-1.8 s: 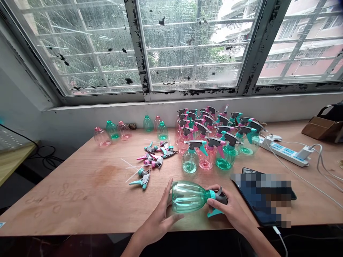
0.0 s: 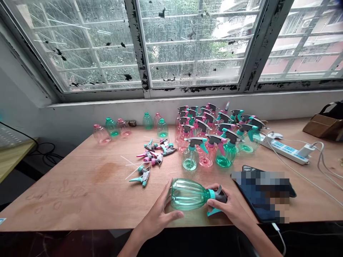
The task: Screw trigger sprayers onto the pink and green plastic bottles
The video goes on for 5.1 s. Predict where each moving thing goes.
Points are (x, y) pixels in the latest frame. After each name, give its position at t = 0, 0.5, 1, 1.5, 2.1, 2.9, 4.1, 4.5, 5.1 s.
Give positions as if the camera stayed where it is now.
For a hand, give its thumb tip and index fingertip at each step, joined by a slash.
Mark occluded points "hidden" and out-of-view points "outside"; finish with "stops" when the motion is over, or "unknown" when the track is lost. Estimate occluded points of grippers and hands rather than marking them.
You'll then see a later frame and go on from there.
green plastic bottle: (189, 195) (188, 193) (187, 195) (185, 193) (187, 198) (186, 201) hidden (247, 153) (243, 154)
teal and grey trigger sprayer: (218, 197) (218, 196) (217, 198) (214, 193) (217, 192) (218, 203) hidden (259, 137) (254, 138)
left hand: (183, 213)/(173, 177) (183, 213)/(172, 176) (183, 212)/(171, 175) (182, 206)/(171, 174) (184, 216)/(175, 181) (186, 225)/(176, 183) (183, 217)/(182, 186) (183, 217)/(185, 188) (179, 213)/(180, 188)
right hand: (207, 199)/(206, 193) (207, 199)/(207, 195) (205, 201)/(206, 196) (208, 193)/(206, 187) (211, 193)/(209, 187) (208, 208)/(206, 196) unknown

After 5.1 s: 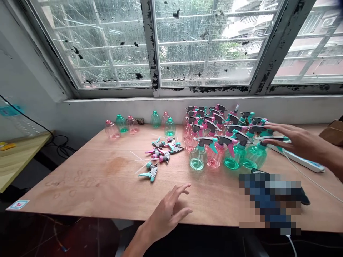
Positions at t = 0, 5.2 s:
green plastic bottle: (170, 128) (186, 192)
teal and grey trigger sprayer: (177, 150) (270, 222)
left hand: (188, 208)/(190, 184) (184, 230)/(159, 146)
right hand: (264, 141)/(262, 128) (228, 204)/(238, 185)

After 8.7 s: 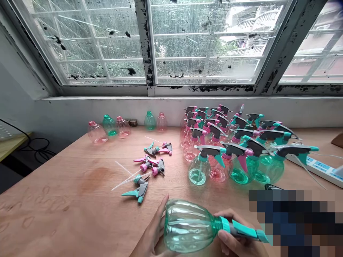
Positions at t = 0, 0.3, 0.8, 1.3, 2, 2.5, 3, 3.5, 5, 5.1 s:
left hand: (178, 251)/(166, 196) (175, 255)/(169, 198) (179, 253)/(165, 196) (181, 250)/(166, 195) (178, 243)/(167, 196) (179, 252)/(167, 196) (177, 252)/(167, 195) (177, 255)/(167, 197) (176, 247)/(167, 197) (175, 242)/(166, 196)

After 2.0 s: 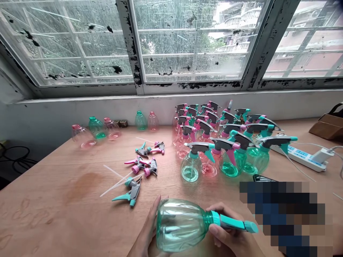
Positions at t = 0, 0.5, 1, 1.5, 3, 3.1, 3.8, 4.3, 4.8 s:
left hand: (170, 244)/(159, 197) (171, 253)/(159, 197) (170, 254)/(159, 197) outside/(159, 198) (169, 249)/(159, 198) (167, 244)/(159, 197) (171, 249)/(159, 198) (175, 247)/(162, 195) (174, 251)/(163, 195)

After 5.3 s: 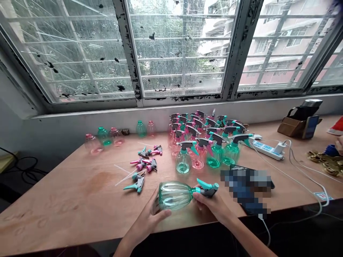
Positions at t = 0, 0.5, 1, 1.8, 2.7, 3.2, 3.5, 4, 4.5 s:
left hand: (171, 208)/(163, 179) (172, 210)/(166, 181) (174, 212)/(167, 181) (174, 212)/(166, 181) (176, 217)/(163, 178) (177, 212)/(166, 177) (175, 208)/(169, 181) stops
right hand: (194, 192)/(195, 193) (195, 194)/(196, 197) stops

